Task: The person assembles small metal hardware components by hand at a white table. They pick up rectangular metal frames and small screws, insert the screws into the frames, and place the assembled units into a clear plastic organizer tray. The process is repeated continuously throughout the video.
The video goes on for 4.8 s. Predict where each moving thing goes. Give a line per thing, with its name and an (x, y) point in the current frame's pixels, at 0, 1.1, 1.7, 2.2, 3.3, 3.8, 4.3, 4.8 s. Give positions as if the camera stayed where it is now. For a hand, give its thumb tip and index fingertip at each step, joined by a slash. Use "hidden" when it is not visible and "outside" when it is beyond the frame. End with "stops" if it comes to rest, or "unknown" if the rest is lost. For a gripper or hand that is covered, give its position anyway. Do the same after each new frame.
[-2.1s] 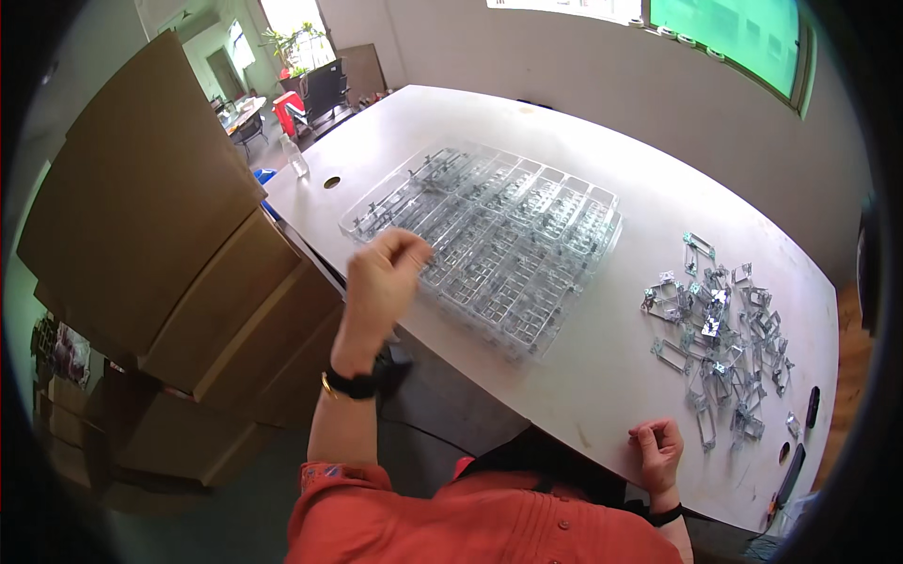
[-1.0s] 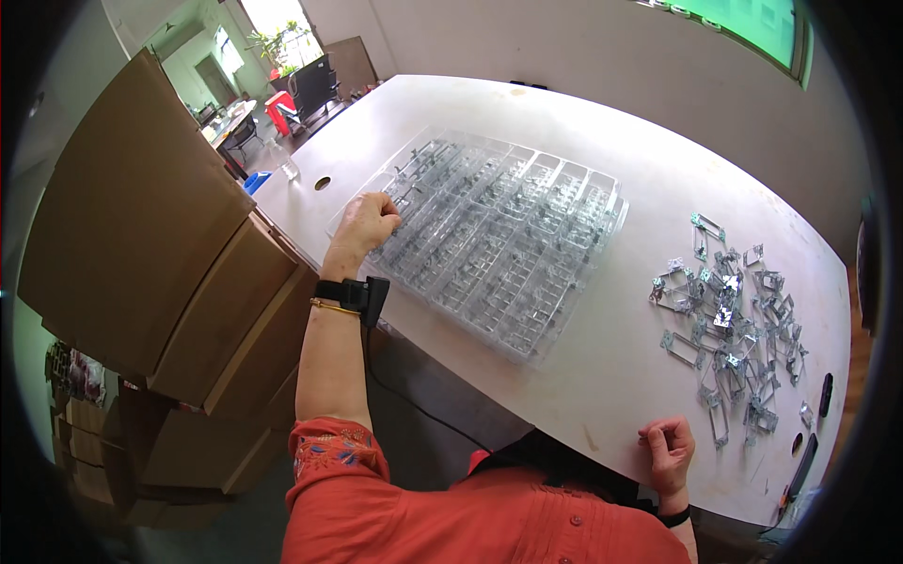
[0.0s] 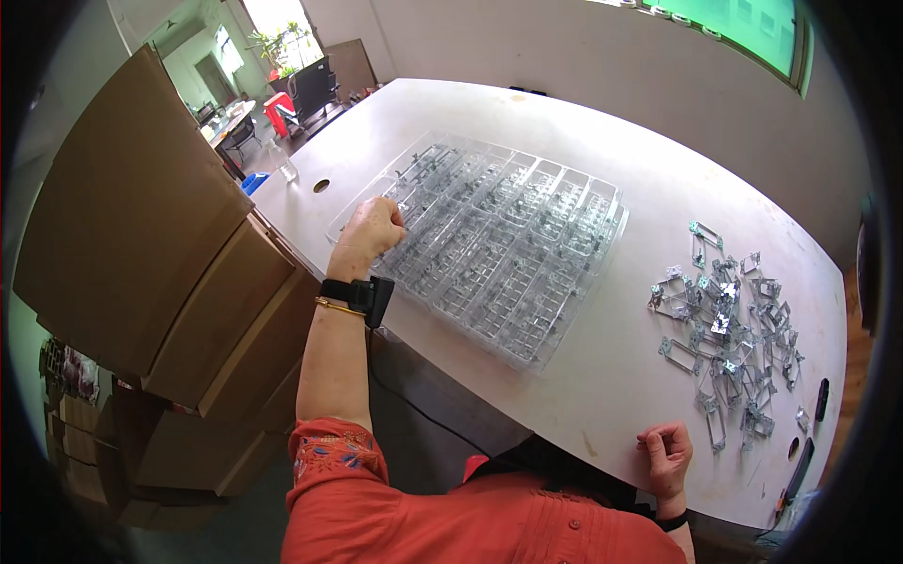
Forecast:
rectangular metal frame: (680, 355) (680, 355) (680, 355) (680, 355) (680, 355) (680, 355) (681, 357) (654, 365)
left hand: (399, 233)/(396, 229) (372, 231)/(381, 224) (377, 244)/(393, 238) (379, 239)/(389, 236) (651, 448)/(644, 438) (684, 373)/(680, 364) (685, 370)/(675, 354) (654, 379)/(648, 376)

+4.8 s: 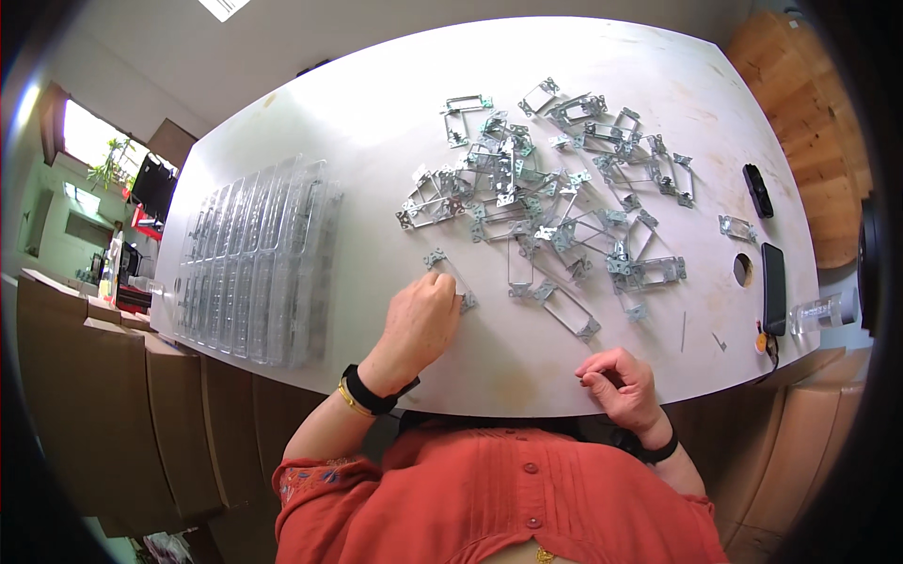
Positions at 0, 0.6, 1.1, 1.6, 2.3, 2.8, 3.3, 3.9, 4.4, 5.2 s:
rectangular metal frame: (450, 279) (454, 313) (502, 347) (466, 327) (447, 319) (430, 335) (442, 347) stops
small metal pin: hidden hidden hidden hidden hidden (501, 349) (489, 338) stops
left hand: (456, 295)/(444, 296) (454, 347)/(451, 340) (492, 377)/(496, 369) (449, 345)/(457, 335) (440, 345)/(429, 311) (424, 355)/(411, 326) (429, 365)/(419, 336) stops
right hand: (584, 378)/(591, 372) (588, 373)/(594, 369) (596, 362)/(602, 365) (573, 349)/(576, 348) (522, 354)/(522, 351) (509, 355)/(503, 346) (494, 340)/(495, 333) stops

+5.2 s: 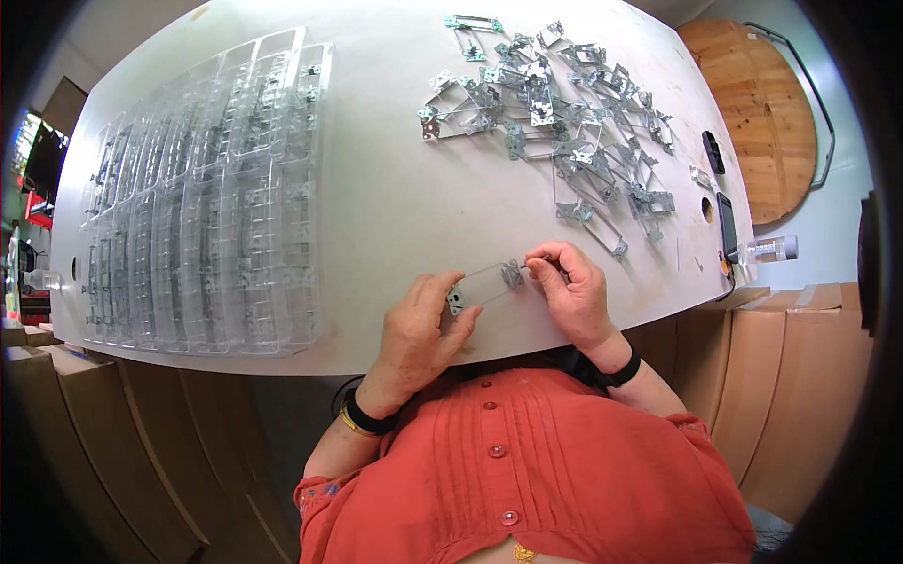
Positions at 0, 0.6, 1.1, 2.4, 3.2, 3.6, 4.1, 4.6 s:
small metal pin: (525, 265) (520, 278) (520, 278) (518, 283) (505, 291) (508, 291) (519, 276) (500, 272)
left hand: (472, 309)/(460, 274) (471, 308)/(457, 274) (469, 308)/(458, 273) (466, 308)/(446, 262) (455, 289)/(450, 262) (455, 294)/(455, 269) (466, 312)/(463, 272) (471, 325)/(474, 284)
right hand: (532, 262)/(532, 257) (529, 275)/(532, 269) (528, 275)/(529, 269) (524, 275)/(533, 274) (517, 298)/(510, 289) (512, 299)/(508, 284) (528, 276)/(523, 265) (509, 270)/(504, 259)

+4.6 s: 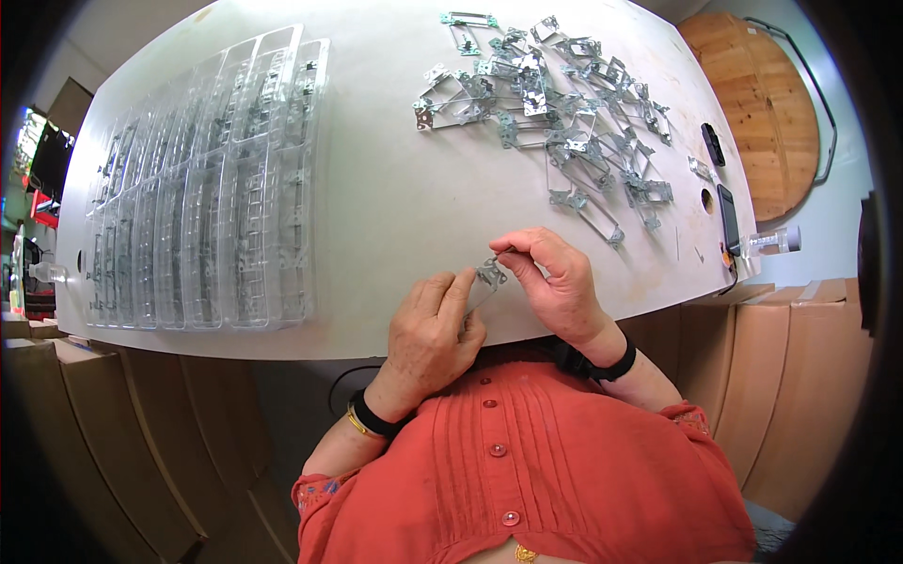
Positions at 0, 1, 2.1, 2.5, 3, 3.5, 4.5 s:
small metal pin: (495, 257) (490, 262) (507, 277) (505, 277) (503, 278) (502, 277) (522, 263)
right hand: (504, 256)/(499, 244) (495, 260)/(498, 252) (515, 275)/(515, 264) (509, 277)/(513, 266) (513, 277)/(512, 266) (510, 279)/(514, 269) (523, 259)/(533, 254)

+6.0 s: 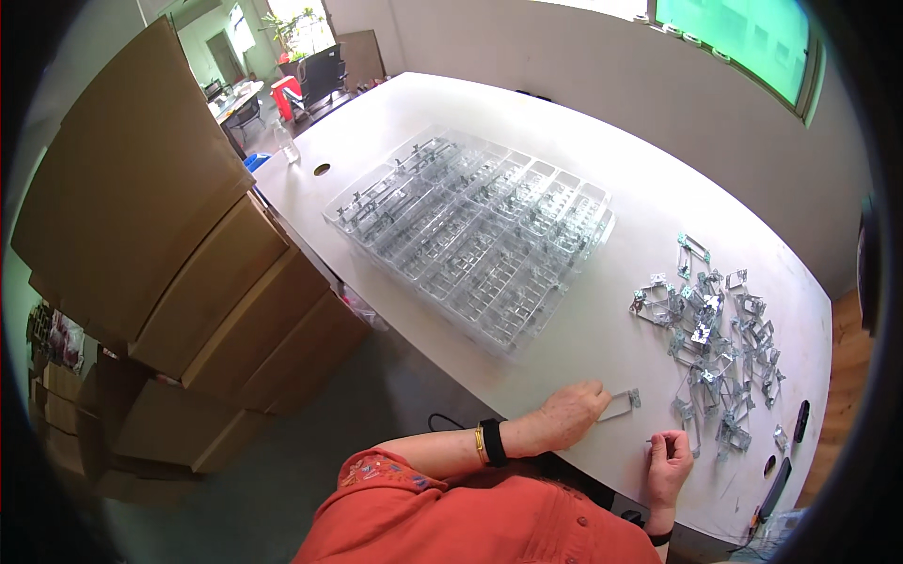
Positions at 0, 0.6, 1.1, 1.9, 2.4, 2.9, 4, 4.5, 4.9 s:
rectangular metal frame: (617, 405) (637, 406) (480, 165) (442, 150) (443, 157) stops
small metal pin: (649, 441) (646, 435) (648, 429) (643, 439) (642, 442) (642, 440) (643, 442) (668, 451) (668, 455)
left hand: (589, 411)/(595, 406) (609, 419)/(608, 416) (446, 181)/(455, 179) (424, 153)/(429, 153) (427, 169)/(434, 168) (427, 176)/(429, 174) (622, 436)/(619, 419) (647, 393)/(645, 376) (643, 337)/(650, 299)
right hand: (657, 436)/(658, 442) (655, 429)/(656, 435) (657, 415)/(659, 423) (651, 431)/(656, 437) (649, 433)/(654, 439) (650, 433)/(654, 438) (652, 436)/(653, 441) (674, 449)/(676, 451) (670, 455)/(677, 456)

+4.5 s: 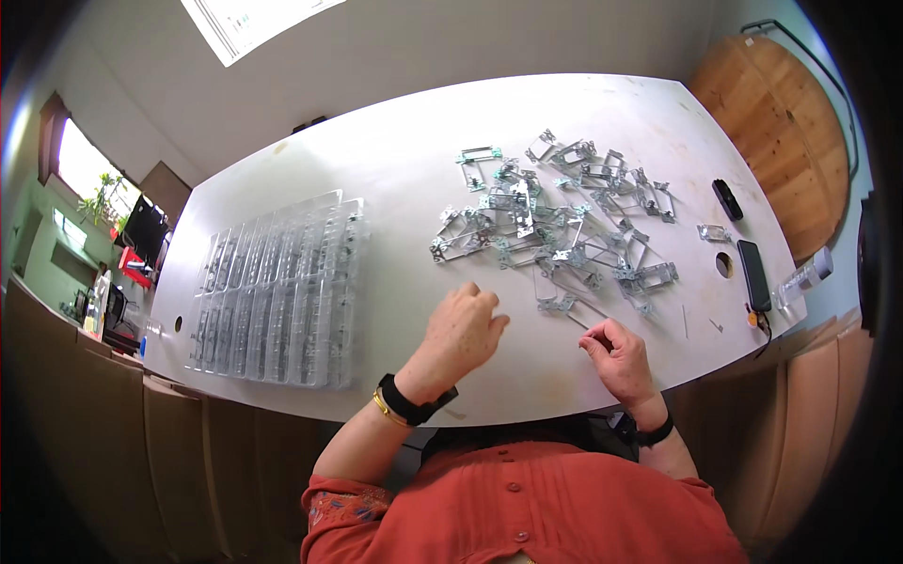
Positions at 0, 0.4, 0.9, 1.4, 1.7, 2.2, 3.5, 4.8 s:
rectangular metal frame: (459, 248) (470, 246) (495, 290) (497, 297) (491, 309) (498, 335) (480, 354) (475, 357)
small metal pin: (580, 345) (583, 348) (593, 340) (587, 342) (584, 344) (570, 351) (528, 357) (516, 356)
left hand: (502, 320)/(492, 305) (476, 269)/(459, 234) (478, 298)/(482, 281) (482, 313)/(481, 294) (478, 319)/(481, 304) (485, 361)/(476, 334) (482, 376)/(477, 366) (483, 368)/(470, 357)
right hand: (584, 340)/(589, 339) (586, 347)/(594, 343) (594, 341)/(602, 337) (582, 346)/(592, 340) (585, 343)/(594, 338) (575, 349)/(580, 345) (533, 360)/(531, 356) (525, 359)/(523, 355)

